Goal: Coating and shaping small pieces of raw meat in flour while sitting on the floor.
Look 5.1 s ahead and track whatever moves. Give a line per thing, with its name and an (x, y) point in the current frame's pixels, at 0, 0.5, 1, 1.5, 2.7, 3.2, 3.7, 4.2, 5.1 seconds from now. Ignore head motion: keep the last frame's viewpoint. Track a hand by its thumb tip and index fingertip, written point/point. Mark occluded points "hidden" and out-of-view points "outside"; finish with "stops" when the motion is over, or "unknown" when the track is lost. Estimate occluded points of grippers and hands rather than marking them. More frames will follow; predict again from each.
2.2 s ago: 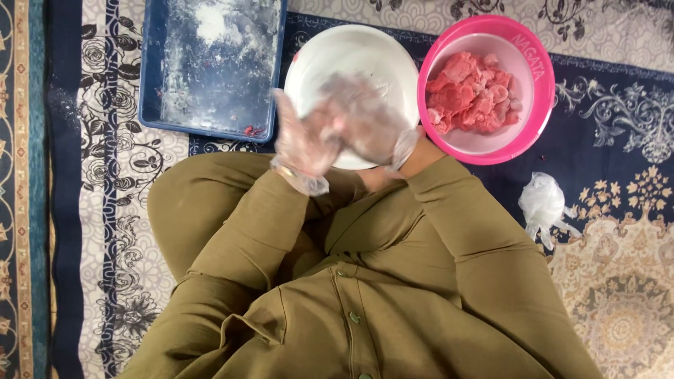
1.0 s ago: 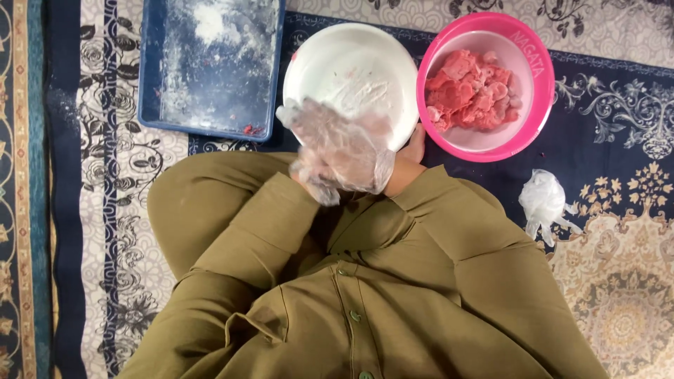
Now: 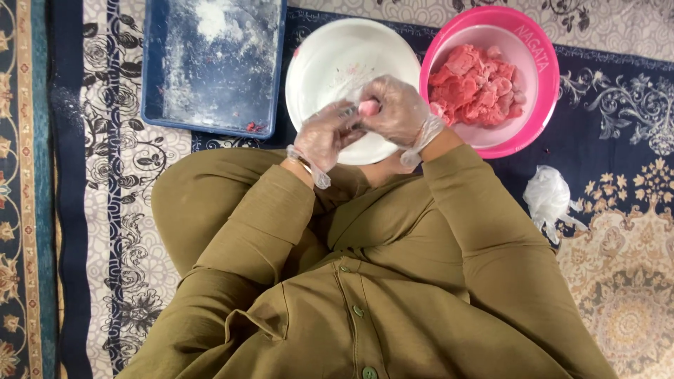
small pink ball: (369, 107) (366, 134) (346, 148) stops
left hand: (354, 109)/(351, 100) (322, 104)/(312, 91) (350, 122)/(344, 108) (349, 110)/(343, 102) (342, 121)/(347, 111) (346, 118)/(347, 108) (354, 115)/(348, 109) (354, 114)/(349, 108) (356, 118)/(352, 113)
right hand: (350, 118)/(352, 100) (362, 140)/(363, 135) (369, 135)/(359, 123) (436, 119)/(433, 105) (478, 103)/(496, 84) (488, 115)/(503, 73) (451, 94)/(457, 74) (443, 94)/(447, 99) (445, 103)/(454, 97)

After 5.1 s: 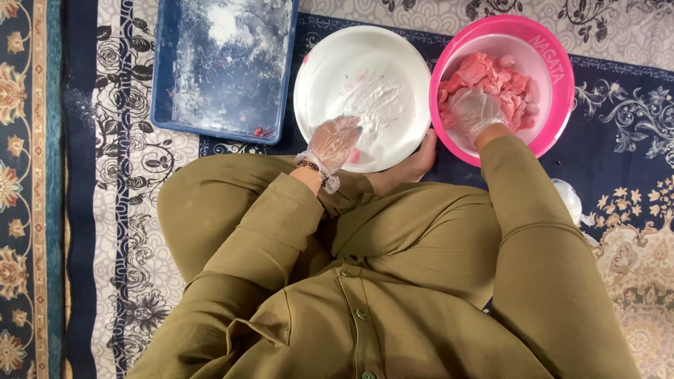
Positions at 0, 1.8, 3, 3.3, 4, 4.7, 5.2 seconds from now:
soft pink dough-like piece: hidden (450, 89) (357, 133) (350, 127) (358, 126) (363, 115) (356, 103)
left hand: (363, 128)/(359, 121) (335, 129)/(330, 159) (360, 126)/(362, 122) (367, 132)/(359, 118) (378, 132)/(367, 115) (356, 112)/(363, 120) (359, 118)/(358, 111)
right hand: (454, 113)/(463, 108) (466, 115)/(463, 88) (353, 143)/(344, 124) (346, 134)/(345, 112) (363, 108)/(356, 106) (352, 116)/(354, 116) (358, 123)/(356, 96)

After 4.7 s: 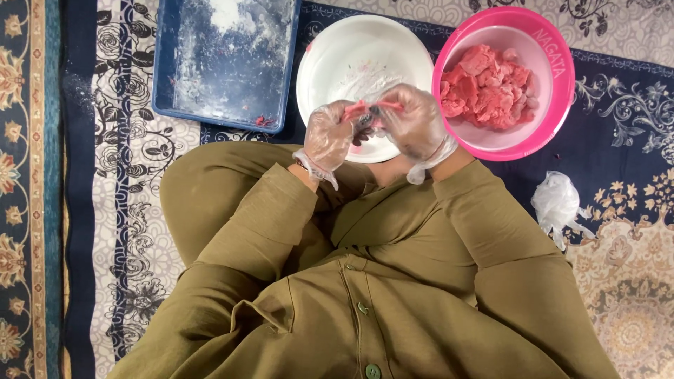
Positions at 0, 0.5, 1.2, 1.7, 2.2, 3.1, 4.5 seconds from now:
left hand: (362, 105)/(368, 113) (364, 112)/(363, 105) (369, 129)/(371, 123) (362, 116)/(364, 102) (361, 111)/(361, 103) (355, 107)/(362, 107) (363, 110)/(363, 105)
right hand: (359, 108)/(361, 108) (364, 116)/(363, 89) (360, 119)/(358, 110) (372, 108)/(367, 102) (361, 113)/(366, 85) (370, 114)/(374, 98) (364, 117)/(362, 90)

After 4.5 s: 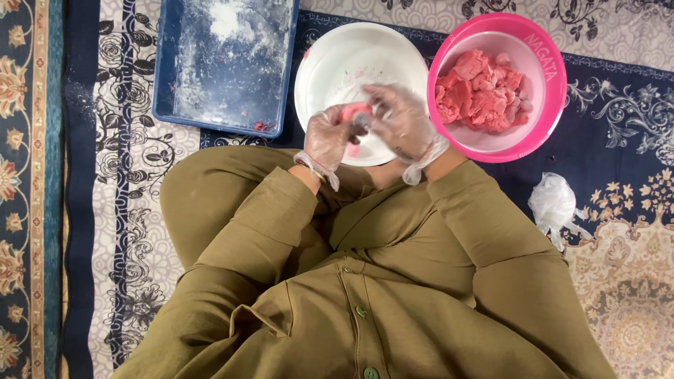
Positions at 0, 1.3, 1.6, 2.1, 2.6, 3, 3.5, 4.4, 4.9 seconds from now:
soft pink dough-like piece: (356, 111) (370, 113) (360, 107) (376, 98) (352, 99) (361, 118) (364, 111) (376, 102) (342, 103)
left hand: (359, 110)/(359, 106) (360, 118)/(360, 111) (355, 109)/(352, 99) (347, 105)/(355, 90) (350, 108)/(346, 99) (366, 119)/(362, 113) (345, 99)/(350, 92) (363, 107)/(357, 96) (359, 111)/(349, 100)
right hand: (360, 117)/(358, 90) (374, 110)/(366, 99) (368, 117)/(367, 92) (404, 84)/(403, 88) (361, 125)/(353, 104) (359, 128)/(361, 113) (382, 92)/(375, 92) (361, 104)/(366, 95) (357, 126)/(347, 107)

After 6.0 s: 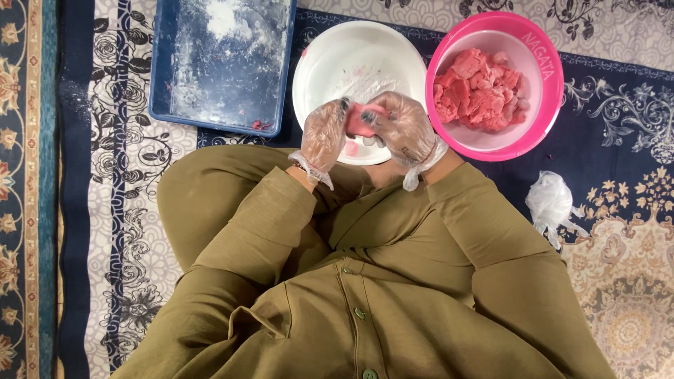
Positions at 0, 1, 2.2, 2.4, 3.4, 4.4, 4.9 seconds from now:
soft pink dough-like piece: (362, 119) (360, 111) (344, 103) (361, 115) (360, 113) (365, 106) (359, 99)
left hand: (357, 137)/(374, 131) (345, 103)/(347, 109) (355, 109)/(355, 107) (366, 132)/(364, 121) (349, 112)/(354, 103) (350, 101)/(351, 100) (357, 112)/(352, 91)
right hand: (361, 116)/(367, 108) (355, 120)/(366, 98) (383, 86)/(379, 74) (352, 114)/(355, 95) (361, 107)/(359, 101) (388, 101)/(382, 103) (357, 103)/(351, 107)

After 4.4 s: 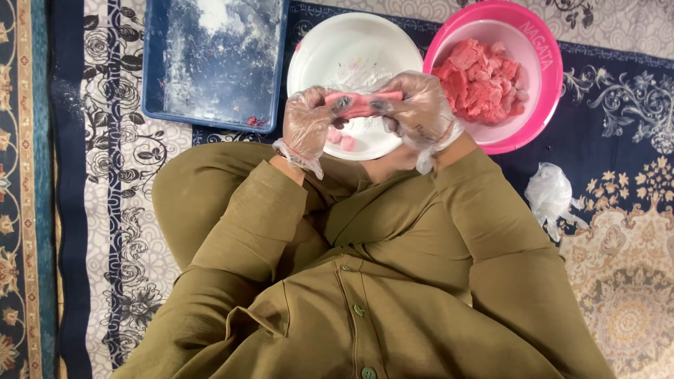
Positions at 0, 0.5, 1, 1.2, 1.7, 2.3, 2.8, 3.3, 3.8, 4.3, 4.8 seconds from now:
soft pink dough-like piece: (361, 103) (355, 96) (348, 99) (350, 101) (358, 112) (350, 103) (356, 102) (342, 123) (373, 138) (356, 108) (362, 103)
left hand: (346, 98)/(347, 98) (353, 109)/(348, 88) (349, 99)/(346, 89) (351, 100)/(349, 89) (343, 98)/(348, 107) (347, 106)/(348, 103) (344, 102)/(347, 102) (355, 123)/(356, 122) (379, 150)/(374, 128) (351, 105)/(353, 98) (345, 99)/(347, 95)
right hand: (384, 98)/(378, 99) (354, 100)/(347, 105) (361, 94)/(364, 74) (355, 100)/(352, 83) (355, 100)/(356, 97) (368, 94)/(369, 87) (351, 98)/(355, 107) (379, 132)/(375, 103) (365, 127)/(366, 121) (346, 106)/(345, 89) (373, 99)/(370, 90)

